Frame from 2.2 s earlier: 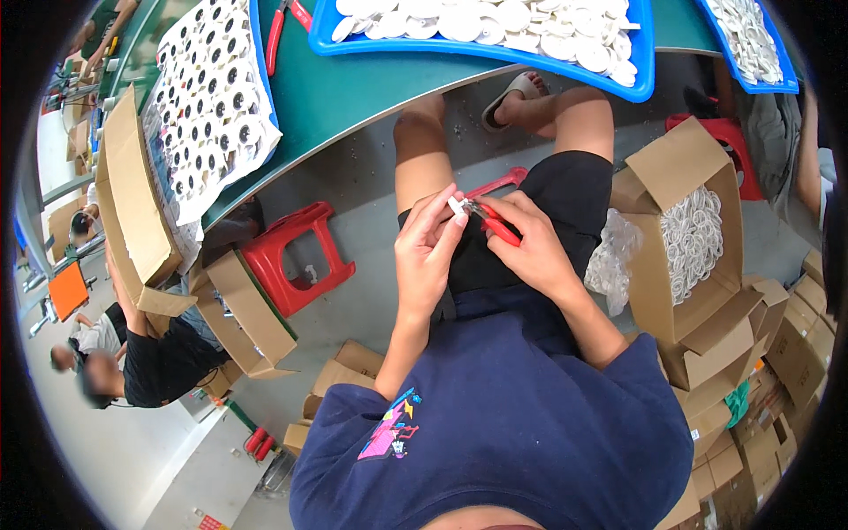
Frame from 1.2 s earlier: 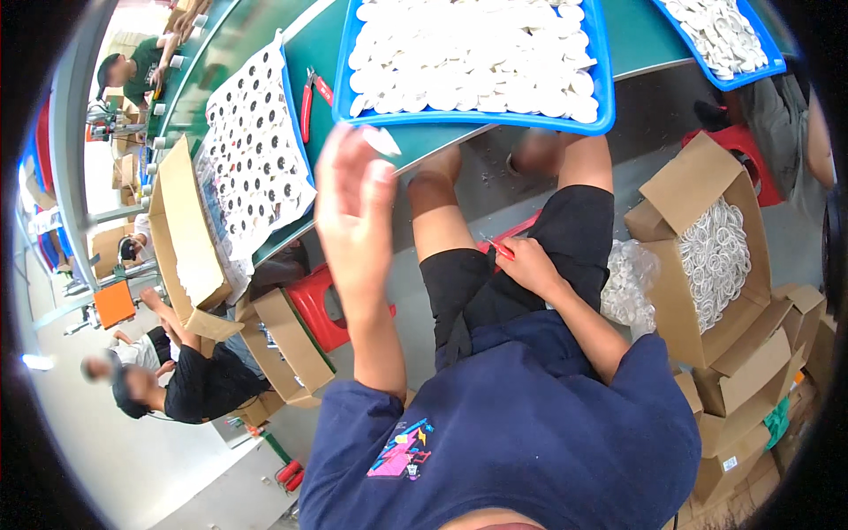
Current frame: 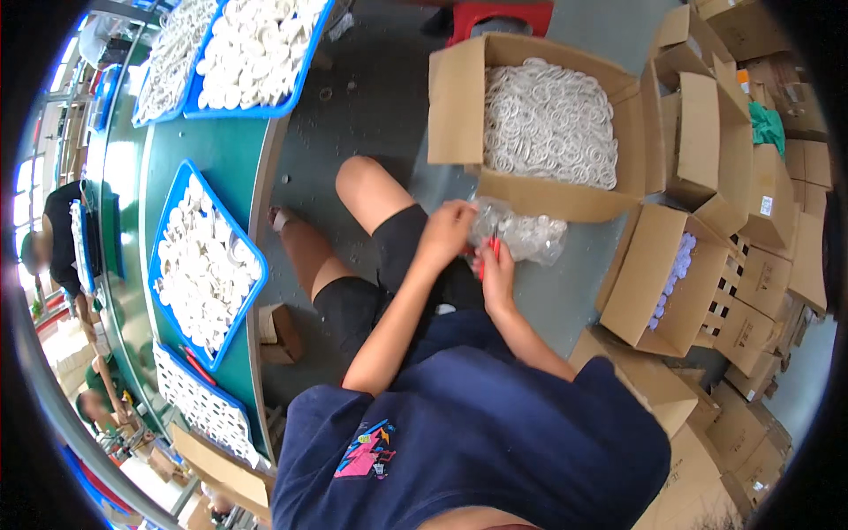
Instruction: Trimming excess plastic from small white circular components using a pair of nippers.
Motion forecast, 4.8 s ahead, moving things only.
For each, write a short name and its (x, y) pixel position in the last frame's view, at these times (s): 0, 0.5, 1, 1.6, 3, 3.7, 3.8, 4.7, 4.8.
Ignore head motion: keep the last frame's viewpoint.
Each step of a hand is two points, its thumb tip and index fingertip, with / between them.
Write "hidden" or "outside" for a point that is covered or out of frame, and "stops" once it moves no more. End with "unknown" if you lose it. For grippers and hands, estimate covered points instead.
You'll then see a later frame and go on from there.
red-handled nippers: (492, 252) (505, 327) (504, 329) (504, 324) (520, 305) (441, 307) (443, 312) (442, 362) (441, 359)
handful of white plastic discs: hidden hidden hidden hidden (442, 276) (425, 334) (426, 335) (418, 358) (418, 356)
left hand: (470, 209)/(471, 212) (492, 248)/(492, 238) (491, 259)/(485, 227) (493, 247)/(491, 243) (456, 275)/(458, 269) (434, 344)/(436, 333) (435, 346)/(438, 332) (424, 368)/(435, 352) (424, 367)/(435, 350)
right hand: (482, 245)/(478, 243) (502, 318)/(505, 319) (503, 320)/(502, 324) (503, 318)/(501, 321) (514, 294)/(518, 297) (432, 319)/(432, 308) (434, 322)/(436, 310) (434, 362)/(426, 347) (434, 360)/(425, 345)

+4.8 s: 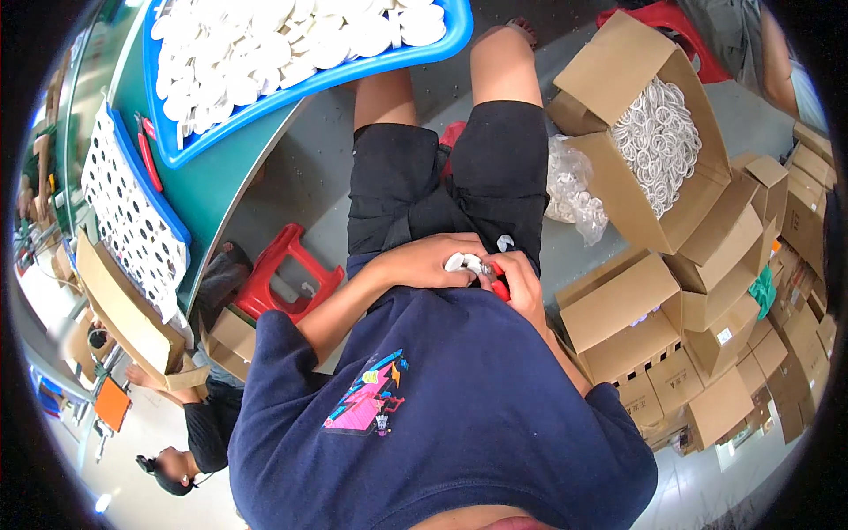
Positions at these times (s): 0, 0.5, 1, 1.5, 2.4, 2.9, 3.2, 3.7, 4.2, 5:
red-handled nippers: (497, 285) (491, 283) (494, 293) (559, 238) (499, 224) (508, 213) (489, 201) (479, 200) (476, 201) (447, 145)
handful of white plastic discs: (464, 265) (458, 275) (455, 274) (446, 256) (456, 219) (448, 203) (432, 193) (424, 196) (421, 199) (411, 173)
left hand: (467, 281)/(487, 268) (464, 297)/(485, 275) (471, 277)/(477, 279) (472, 255)/(468, 257) (475, 193)/(492, 191) (459, 178)/(479, 180) (436, 162)/(462, 168) (431, 170)/(453, 173) (431, 172)/(450, 179) (410, 148)/(430, 156)
right hand: (483, 280)/(490, 260) (480, 284)/(483, 259) (478, 288)/(480, 270) (530, 239)/(537, 219) (490, 217)/(495, 193) (494, 213)/(495, 182) (487, 212)/(481, 175) (479, 212)/(469, 176) (474, 210)/(467, 182) (432, 162)/(444, 156)

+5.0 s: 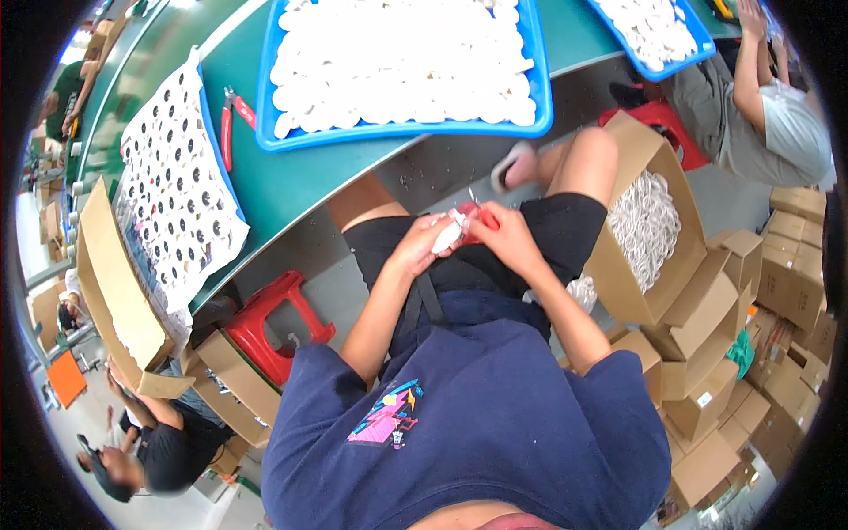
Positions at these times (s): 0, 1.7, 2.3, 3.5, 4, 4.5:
red-handled nippers: (484, 215) (536, 223) (543, 230) (513, 264) (529, 251) (527, 255)
handful of white plastic discs: (448, 235) (494, 231) (486, 231) (494, 269) (499, 273) (481, 254)
left hand: (452, 213)/(465, 223) (497, 196)/(510, 202) (493, 200)/(514, 208) (498, 241)/(508, 248) (509, 247)/(515, 264) (489, 226)/(506, 238)
right hand: (471, 227)/(478, 224) (513, 223)/(525, 201) (536, 231)/(533, 201) (505, 263)/(507, 244) (522, 253)/(525, 240) (529, 257)/(523, 230)

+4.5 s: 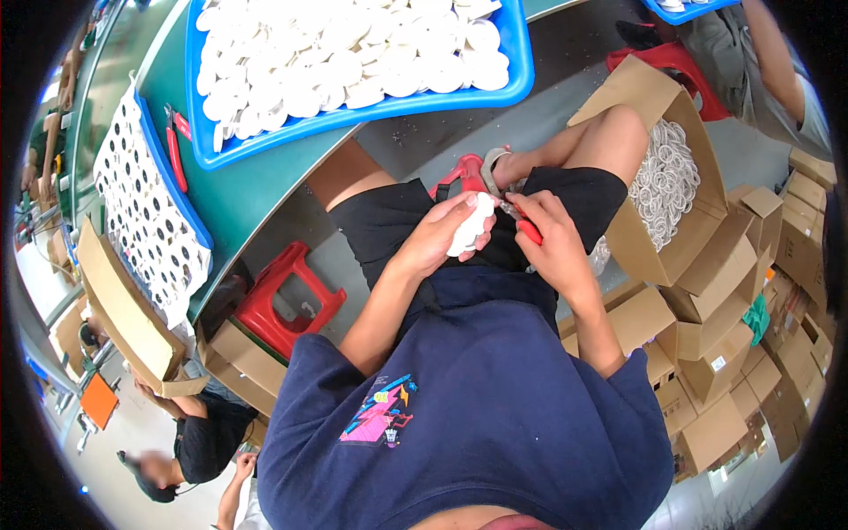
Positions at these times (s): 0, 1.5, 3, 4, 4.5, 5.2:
red-handled nippers: (523, 225) (495, 195) (519, 200) (511, 201) (501, 198) (479, 190)
handful of white plastic discs: (469, 228) (462, 221) (471, 210) (464, 213) (456, 213) (440, 206)
left hand: (475, 197)/(498, 207) (468, 189)/(480, 205) (467, 162)/(495, 177) (469, 176)/(491, 187) (461, 174)/(479, 193) (445, 172)/(457, 186)
right hand: (526, 227)/(517, 197) (481, 200)/(485, 192) (512, 203)/(508, 166) (508, 213)/(495, 174) (499, 209)/(484, 182) (479, 201)/(473, 190)

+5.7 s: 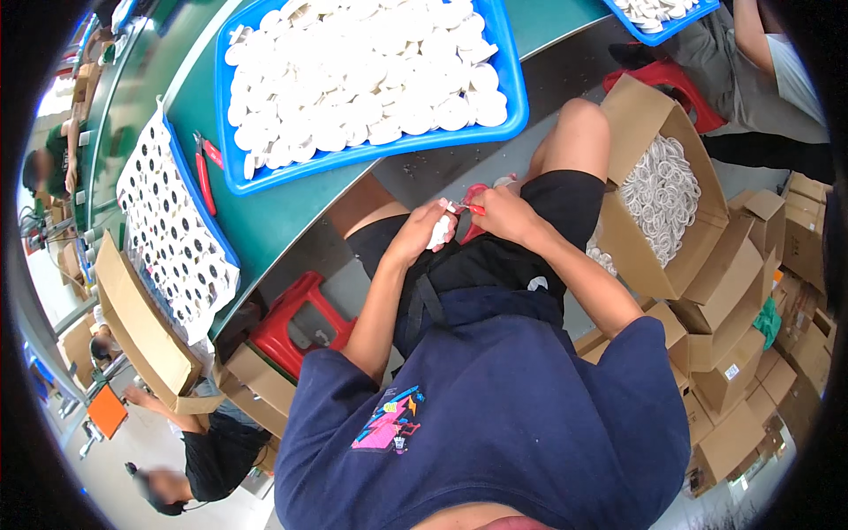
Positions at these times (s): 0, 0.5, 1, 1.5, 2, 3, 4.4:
red-handled nippers: (473, 209) (497, 202) (526, 222) (525, 214) (531, 216) (517, 222) (488, 226)
handful of white plastic discs: (440, 229) (344, 216) (490, 233) (490, 233) (475, 242) (469, 241) (410, 241)
left hand: (443, 200)/(454, 215) (323, 154)/(315, 109) (485, 192)/(497, 165) (491, 191)/(502, 168) (495, 204)/(498, 198) (492, 206)/(488, 196) (398, 182)/(403, 156)
right hand: (478, 217)/(481, 213) (483, 207)/(483, 203) (504, 216)/(500, 206) (499, 216)/(499, 213) (515, 214)/(513, 186) (513, 227)/(506, 193) (475, 221)/(480, 224)

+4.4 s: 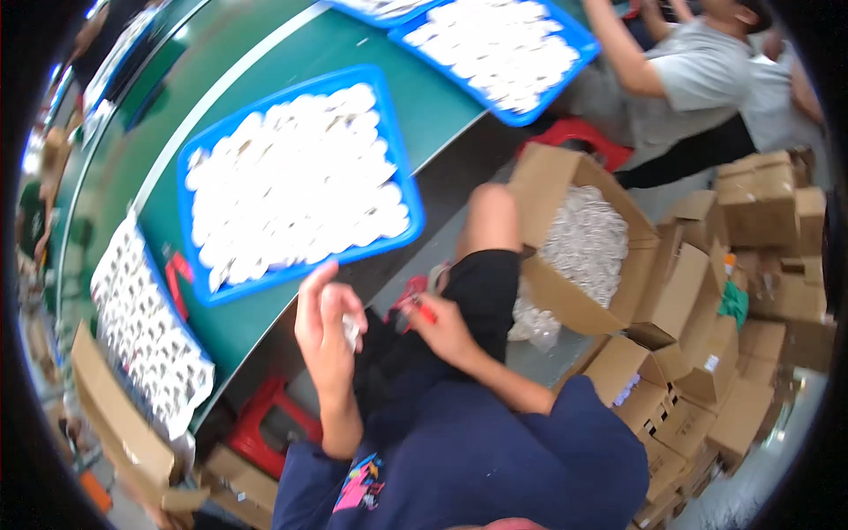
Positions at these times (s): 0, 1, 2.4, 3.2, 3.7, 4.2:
red-handled nippers: (421, 310) (419, 304) (434, 307) (422, 299) (432, 298) (418, 339)
handful of white plastic discs: (351, 331) (398, 324) (400, 332) (391, 329) (362, 345) (401, 332)
left hand: (335, 286)/(337, 263) (385, 278)/(411, 289) (406, 301)/(409, 282) (387, 294)/(398, 291) (336, 291)/(377, 282) (384, 285)/(407, 288)
right hand: (409, 308)/(415, 309) (409, 309)/(407, 293) (429, 311)/(419, 282) (418, 302)/(425, 302) (417, 300)/(419, 298) (410, 335)/(401, 320)

